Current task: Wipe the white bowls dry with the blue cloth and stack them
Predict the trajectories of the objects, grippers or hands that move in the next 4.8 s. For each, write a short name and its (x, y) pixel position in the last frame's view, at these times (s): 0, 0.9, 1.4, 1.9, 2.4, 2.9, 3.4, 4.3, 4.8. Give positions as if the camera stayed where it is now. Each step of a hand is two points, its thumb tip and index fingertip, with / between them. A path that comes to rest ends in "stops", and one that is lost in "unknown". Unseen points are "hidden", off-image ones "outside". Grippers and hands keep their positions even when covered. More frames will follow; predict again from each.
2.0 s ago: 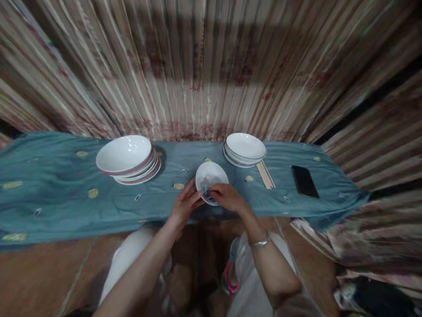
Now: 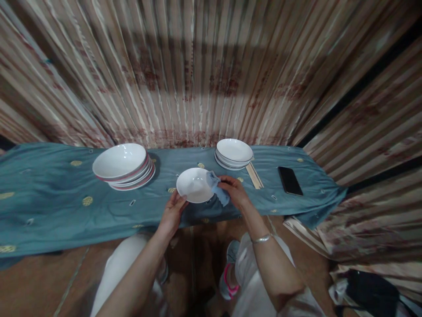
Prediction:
small white bowl with red pattern: (196, 185) (195, 183) (204, 185) (192, 185) (190, 183) (188, 181) (185, 183) stops
light blue cloth: (218, 188) (221, 181) (223, 175) (194, 177) (199, 171) (204, 177) (200, 178) (199, 185) (195, 191)
left hand: (188, 194)/(182, 187) (202, 198)/(206, 200) (202, 186)/(200, 188) (188, 183)/(190, 183) (182, 180)/(186, 182) (178, 178)/(182, 180) (174, 179)/(178, 176) (170, 181)/(178, 175) (169, 181)/(178, 175)
right hand: (217, 185)/(216, 181) (224, 177)/(224, 175) (225, 172)/(225, 168) (196, 186)/(192, 172) (202, 174)/(198, 163) (206, 171)/(203, 166) (201, 175)/(201, 169) (197, 190)/(202, 177) (195, 200)/(197, 182)

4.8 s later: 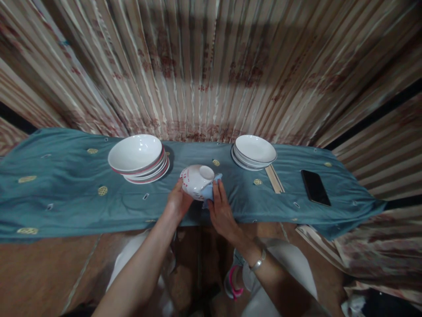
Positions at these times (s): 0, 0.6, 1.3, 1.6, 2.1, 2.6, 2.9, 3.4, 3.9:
light blue cloth: (210, 189) (200, 191) (190, 181) (184, 178) (181, 171) (188, 164) (195, 160) (213, 163) (221, 176)
right hand: (210, 200)/(213, 181) (206, 208)/(196, 193) (194, 199)/(184, 188) (188, 192)/(180, 185) (183, 180)/(180, 176) (190, 165)/(187, 166) (197, 160)/(194, 165) (212, 162)/(206, 165) (220, 172)/(213, 167)

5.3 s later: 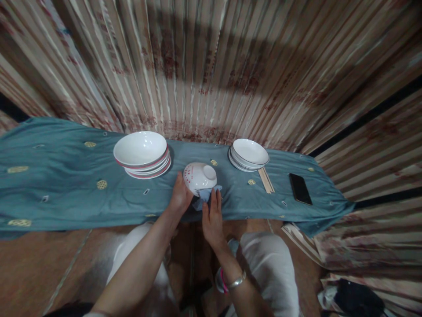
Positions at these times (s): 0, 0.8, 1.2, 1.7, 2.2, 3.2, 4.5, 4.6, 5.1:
light blue cloth: (207, 195) (199, 187) (193, 180) (196, 171) (199, 169) (215, 174) (204, 189) (202, 189) (194, 182)
right hand: (205, 203)/(212, 189) (202, 201)/(196, 186) (197, 186)/(192, 175) (195, 171)/(193, 164) (201, 163)/(198, 164) (217, 175)/(214, 169) (203, 200)/(206, 184) (202, 202)/(203, 185) (195, 196)/(187, 183)

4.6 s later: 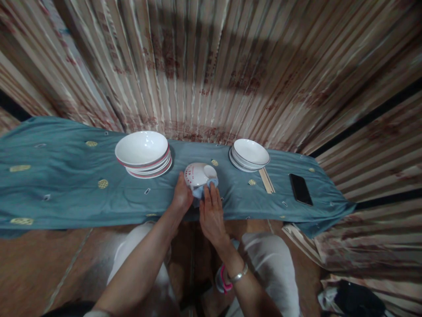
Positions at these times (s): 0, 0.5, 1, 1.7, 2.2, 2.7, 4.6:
light blue cloth: (203, 189) (195, 182) (186, 169) (187, 166) (199, 165) (215, 166) (195, 179)
right hand: (202, 202)/(204, 185) (196, 196)/(188, 182) (186, 183)/(179, 178) (189, 163)/(189, 167) (199, 159)/(199, 168) (216, 163)/(211, 171) (197, 187)/(190, 176)

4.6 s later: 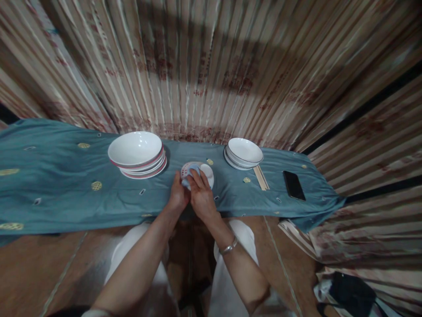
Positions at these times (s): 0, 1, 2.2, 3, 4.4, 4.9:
light blue cloth: (190, 178) (204, 174) (207, 184) (205, 177) (197, 167) (198, 164)
right hand: (192, 186)/(185, 175) (208, 175)/(201, 168) (213, 179)/(201, 175) (210, 176)/(203, 173) (195, 177)/(192, 169) (197, 168)/(202, 162)

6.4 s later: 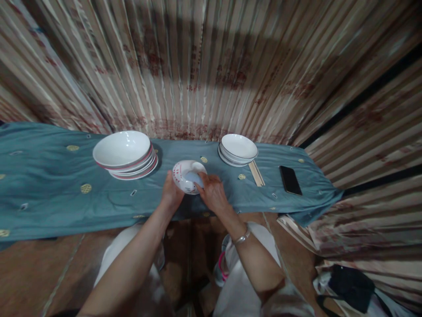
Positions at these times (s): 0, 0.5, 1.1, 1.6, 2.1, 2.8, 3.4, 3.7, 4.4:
small white bowl with red pattern: (189, 177) (191, 174) (195, 175) (205, 170) (206, 174) (210, 179) stops
light blue cloth: (194, 179) (183, 189) (213, 171) (223, 168) (231, 166) (230, 175) (227, 169) (221, 166) (203, 169)
left hand: (171, 170)/(182, 163) (172, 168)/(183, 167) (199, 176)/(194, 172) (204, 183)/(205, 181) (205, 189)/(211, 191) (208, 194)/(213, 198) (211, 197)/(189, 172) (211, 196)/(197, 175) (210, 198)/(197, 174)
right hand: (195, 184)/(197, 175) (182, 193)/(182, 185) (210, 174)/(212, 169) (220, 171)/(220, 167) (227, 169)/(227, 167) (232, 175)/(229, 174) (227, 169)/(227, 168) (224, 167)/(224, 163) (207, 164)/(204, 163)

